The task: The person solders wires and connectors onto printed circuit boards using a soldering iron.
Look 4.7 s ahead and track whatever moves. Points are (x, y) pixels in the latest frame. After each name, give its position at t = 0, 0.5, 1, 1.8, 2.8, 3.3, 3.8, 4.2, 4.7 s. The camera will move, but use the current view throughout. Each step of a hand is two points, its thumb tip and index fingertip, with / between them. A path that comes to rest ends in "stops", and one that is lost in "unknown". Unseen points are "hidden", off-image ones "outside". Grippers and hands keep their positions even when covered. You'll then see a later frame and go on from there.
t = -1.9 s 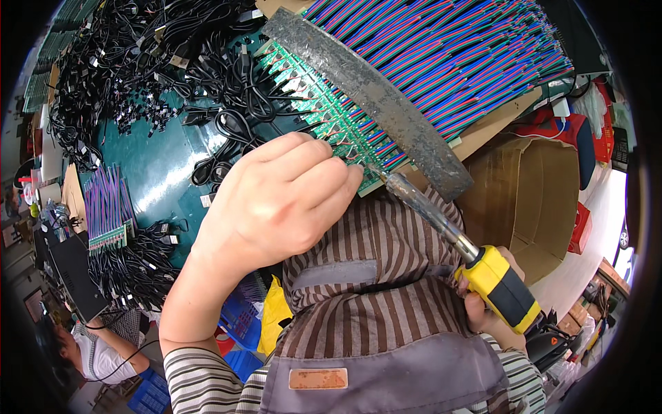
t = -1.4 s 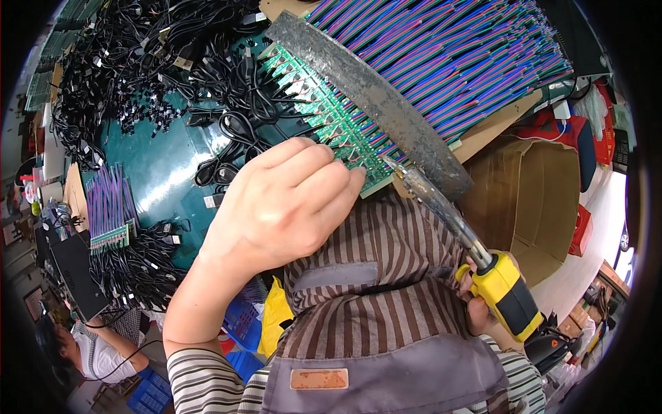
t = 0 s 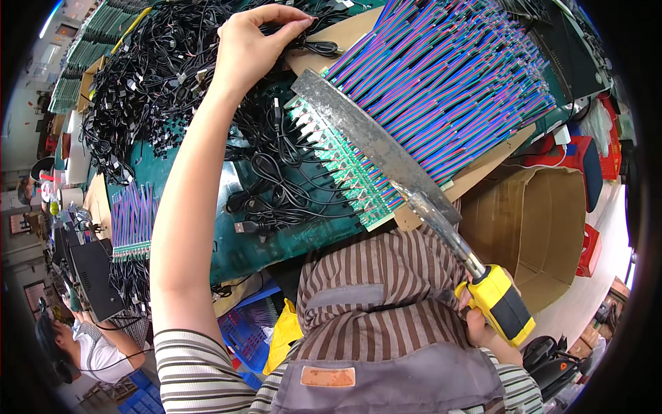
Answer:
yellow soldering gun: (488, 284) (489, 283) (477, 248) (441, 232) (480, 297) (488, 299) (484, 302) (482, 299) (599, 252)
black USB cable: (316, 21) (201, 25) (335, 274) (343, 287) (261, 220) (258, 221) (261, 222) (265, 218) (268, 220)
left hand: (299, 21)/(294, 15) outside (367, 266)/(375, 268) (369, 285)/(376, 281) (344, 234)/(366, 212) (344, 230)/(363, 210) (352, 239)/(370, 220) (358, 241)/(371, 217) (346, 235)/(364, 220)
right hand: (459, 311)/(464, 290) (459, 311)/(463, 293) (415, 303)/(424, 268) (390, 285)/(396, 261) (454, 315)/(457, 303) (454, 317)/(463, 304) (457, 326)/(467, 299) (455, 320)/(458, 308) (572, 267)/(574, 230)

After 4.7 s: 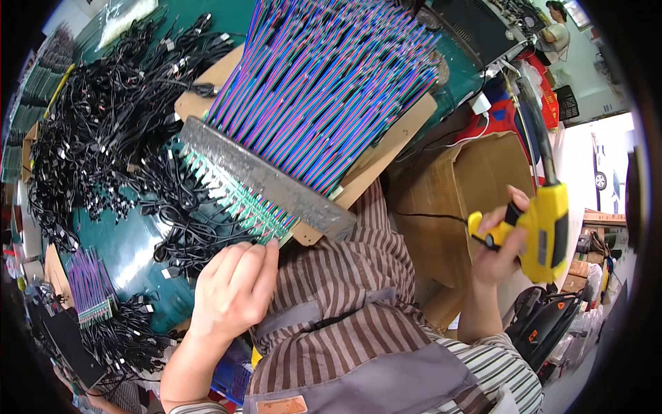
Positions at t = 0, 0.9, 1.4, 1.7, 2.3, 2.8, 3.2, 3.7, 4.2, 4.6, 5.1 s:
yellow soldering gun: (548, 205) (293, 165) (423, 97) (370, 129) (397, 126) (360, 148) (398, 123) (465, 157) (394, 170) (376, 170) (371, 182)
flat dark metal bar: (264, 178) (243, 155) (305, 88) (280, 121) (298, 117) (277, 124) (284, 130) (283, 125) stops
green circuit board panel with ribbon wires: (238, 195) (266, 170) (211, 183) (119, 327) (91, 334) stops
small black three-pin component: hidden hidden hidden hidden hidden hidden hidden (149, 200) (231, 182) (210, 152) (211, 148)
left hand: (265, 261)/(274, 244) (226, 168)/(201, 156) (170, 172)/(148, 179) (65, 345)/(54, 329) (243, 119)/(207, 95) (249, 125)/(216, 95) (222, 154)/(211, 126) (144, 205)/(140, 199) (223, 183)/(230, 184) (204, 154)/(213, 152) (203, 145)/(211, 148)
right hand: (520, 229)/(513, 193) (309, 205)/(309, 166) (360, 157)/(400, 124) (337, 180)/(370, 141) (345, 177)/(385, 142) (332, 198)/(364, 153) (355, 192)/(390, 142) (449, 233)/(413, 186) (376, 257)/(357, 199) (368, 256)/(352, 196) (363, 273)/(359, 208)

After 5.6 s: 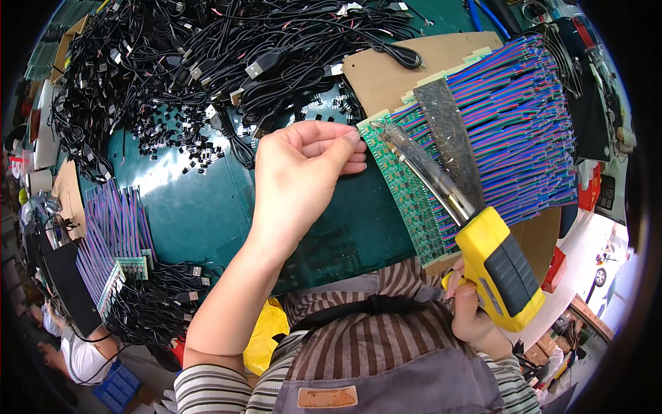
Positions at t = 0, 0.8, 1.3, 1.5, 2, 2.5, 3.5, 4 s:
yellow soldering gun: (480, 233) (477, 230) (478, 238) (478, 236) (497, 246) (494, 236) stops
left hand: (353, 129)/(353, 132) (354, 126)/(355, 131) (354, 127)/(355, 132) (355, 127)/(356, 132) (354, 126)/(356, 131) (260, 171)/(254, 162) (335, 161)/(335, 143) (359, 153)/(355, 145)
right hand: (443, 289)/(447, 268) (442, 289)/(444, 264) (441, 293)/(443, 273) (441, 291)/(443, 271) (451, 294)/(452, 279) (462, 290)/(469, 248) (457, 288)/(460, 265) (465, 299)/(469, 245)

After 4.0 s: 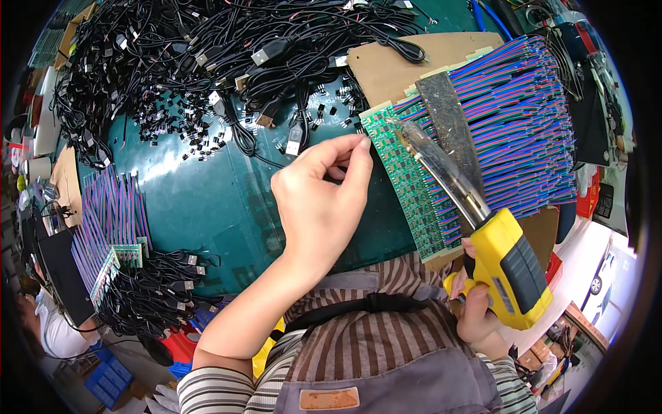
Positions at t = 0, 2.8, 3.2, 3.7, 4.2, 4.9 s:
yellow soldering gun: (494, 234) (497, 229) (480, 217) (478, 215) (480, 221) (487, 220)
small black three-pin component: (365, 137) (359, 127) (355, 122) (362, 124) stops
left hand: (363, 145)/(360, 137) (359, 132)/(357, 137) (353, 121)/(349, 120) (358, 120)/(355, 125) stops
right hand: (466, 296)/(470, 243) (464, 295)/(466, 245) (450, 288)/(465, 241) (447, 281)/(459, 244) (450, 282)/(460, 252) (451, 283)/(462, 253)

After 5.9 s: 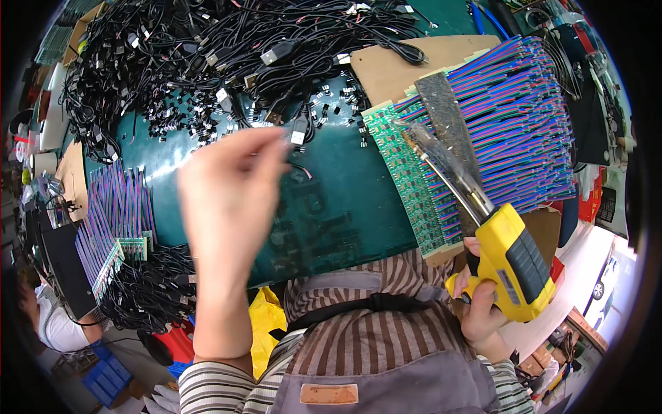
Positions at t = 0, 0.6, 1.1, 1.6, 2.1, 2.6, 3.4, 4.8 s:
yellow soldering gun: (499, 228) (495, 231) (501, 228) (498, 238) (490, 238) (486, 235) (486, 238) (491, 228)
small black three-pin component: hidden hidden hidden (251, 159) (368, 145) (372, 143) (371, 143) (366, 139)
left hand: (278, 146)/(277, 134) (222, 151)/(217, 147) (213, 181)/(205, 170) (251, 169)/(245, 163) (363, 145)/(362, 143) (365, 143)/(362, 144) (366, 139)/(360, 144) (269, 171)/(264, 162)
right hand: (475, 290)/(473, 243) (469, 296)/(471, 245) (482, 290)/(470, 244) (473, 298)/(473, 244) (454, 290)/(455, 283) (457, 288)/(458, 268) (457, 290)/(459, 270) (464, 290)/(479, 249)

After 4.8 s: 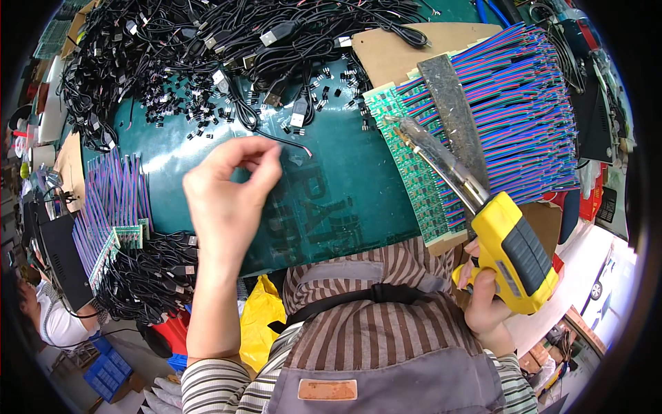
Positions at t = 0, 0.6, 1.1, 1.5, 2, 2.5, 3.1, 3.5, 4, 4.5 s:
yellow soldering gun: (495, 217) (556, 250) (564, 223) (581, 282) (502, 211) (516, 219) (498, 246) (494, 247) (506, 252) (513, 240)
small black three-pin component: (279, 147) (310, 132) (310, 146) (333, 152) (379, 142) (383, 140) (382, 139) (384, 138) (385, 137) hidden
left hand: (271, 153)/(266, 144) (294, 146)/(302, 130) (302, 150)/(303, 140) (325, 156)/(321, 146) (376, 141)/(371, 144) (378, 140)/(373, 143) (375, 137)/(373, 141) (375, 136)/(374, 143) (380, 135)/(375, 141) (322, 180)/(316, 167)
right hand: (468, 280)/(483, 239) (525, 299)/(518, 263) (548, 235)/(549, 225) (553, 320)/(553, 258) (475, 269)/(475, 238) (488, 272)/(483, 242) (462, 293)/(463, 272) (459, 290)/(463, 271) (467, 293)/(469, 276) (480, 285)/(491, 247)

